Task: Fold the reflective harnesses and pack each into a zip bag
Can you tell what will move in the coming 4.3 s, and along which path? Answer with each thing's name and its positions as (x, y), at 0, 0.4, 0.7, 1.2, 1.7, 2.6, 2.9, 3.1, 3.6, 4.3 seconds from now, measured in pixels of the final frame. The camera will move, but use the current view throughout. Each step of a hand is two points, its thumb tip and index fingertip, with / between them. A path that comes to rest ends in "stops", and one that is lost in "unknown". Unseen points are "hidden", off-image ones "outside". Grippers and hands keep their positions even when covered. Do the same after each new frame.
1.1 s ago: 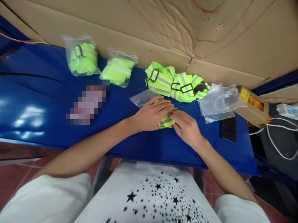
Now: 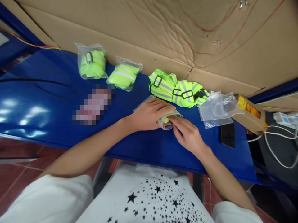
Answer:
neon yellow reflective harness: (167, 118) (168, 118) (169, 135) (170, 137) (170, 140) (169, 148) (168, 150) (166, 153) (169, 154) (139, 76)
clear zip bag: (161, 115) (167, 120) (169, 131) (170, 133) (171, 136) (169, 143) (167, 147) (166, 150) (168, 150) (139, 72)
left hand: (169, 119)/(174, 109) (175, 124)/(181, 114) (172, 110)/(184, 106) (173, 120)/(178, 120) (175, 121)/(181, 123) (173, 123)/(173, 125) (173, 124)/(172, 127) (173, 127)/(172, 130) (171, 123)/(171, 129) (139, 74)/(124, 52)
right hand: (174, 127)/(166, 118) (172, 131)/(172, 120) (185, 124)/(185, 116) (187, 119)/(188, 125) (186, 124)/(187, 125) (178, 127)/(179, 131) (176, 128)/(176, 130) (174, 130)/(175, 131) (177, 129)/(177, 132) (195, 117)/(193, 112)

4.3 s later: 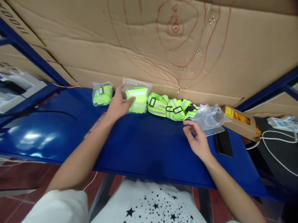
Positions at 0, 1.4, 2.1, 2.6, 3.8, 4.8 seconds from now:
clear zip bag: (137, 97) (143, 99) stops
neon yellow reflective harness: (158, 105) (168, 127) (171, 135) (165, 138) (169, 146) (167, 144)
right hand: (184, 128)/(183, 123) (169, 150)/(173, 123) (186, 122)/(180, 124) (174, 137)/(187, 118) (174, 139)/(179, 127) (175, 140)/(179, 128)

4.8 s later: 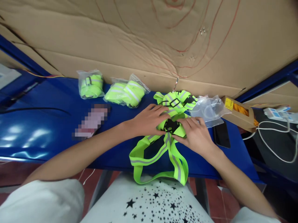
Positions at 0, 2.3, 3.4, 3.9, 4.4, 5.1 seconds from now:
neon yellow reflective harness: (165, 139) hidden (167, 124) (170, 127) (168, 128) (169, 114)

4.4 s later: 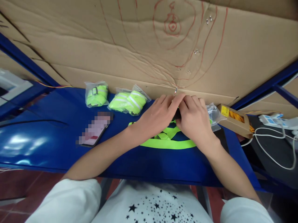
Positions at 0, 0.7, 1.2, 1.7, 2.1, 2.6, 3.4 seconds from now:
neon yellow reflective harness: (169, 134) (169, 120) (173, 114) (176, 117) (173, 118) (171, 122) (169, 118)
left hand: (168, 108)/(182, 96) (167, 102)/(168, 71) (173, 118)/(182, 95) (179, 122)/(185, 92) (187, 117)/(187, 101) (185, 116)/(184, 103) (180, 100)/(187, 104)
right hand: (181, 112)/(176, 101) (174, 119)/(170, 95) (193, 100)/(191, 106) (191, 105)/(184, 96) (179, 101)/(173, 91) (180, 112)/(179, 94) (183, 114)/(176, 97)

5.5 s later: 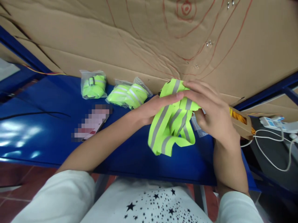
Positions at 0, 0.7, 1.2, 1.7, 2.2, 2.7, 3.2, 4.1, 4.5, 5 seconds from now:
neon yellow reflective harness: (172, 115) (168, 88) (170, 88) (184, 110) (181, 108) (177, 109) (185, 114) (179, 108) (184, 97) (175, 94)
right hand: (195, 107)/(180, 93) (177, 111)/(180, 106) (183, 112)/(183, 107) (180, 104)/(185, 85) (179, 100)/(187, 84) (185, 107)/(182, 98) (206, 129)/(190, 105) (180, 111)/(177, 102) (180, 104)/(181, 90) (182, 108)/(186, 74)

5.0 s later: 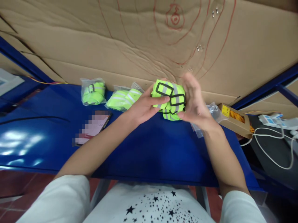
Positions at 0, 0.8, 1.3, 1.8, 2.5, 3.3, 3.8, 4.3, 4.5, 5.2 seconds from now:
neon yellow reflective harness: (169, 97) (163, 94) (156, 120) (161, 130) (158, 126) (159, 125) (163, 131) (169, 147) (167, 151) (170, 150)
clear zip bag: hidden (204, 115) (206, 114) (180, 121) (178, 120) (181, 128) (175, 143) (174, 161) (172, 162) (171, 150)
left hand: (174, 99)/(171, 88) (172, 98)/(165, 89) (162, 124)/(160, 116) (166, 134)/(166, 126) (163, 128)/(162, 121) (165, 126)/(157, 121) (168, 142)/(164, 125) (169, 142)/(171, 128) (168, 140)/(169, 126) (172, 150)/(173, 139)
right hand: (175, 110)/(178, 78) (191, 102)/(191, 106) (208, 122)/(207, 118) (173, 133)/(174, 134) (174, 132)/(175, 131) (168, 139)/(168, 141) (172, 142)/(173, 125) (164, 147)/(163, 132) (161, 151)/(159, 137) (174, 132)/(171, 127)

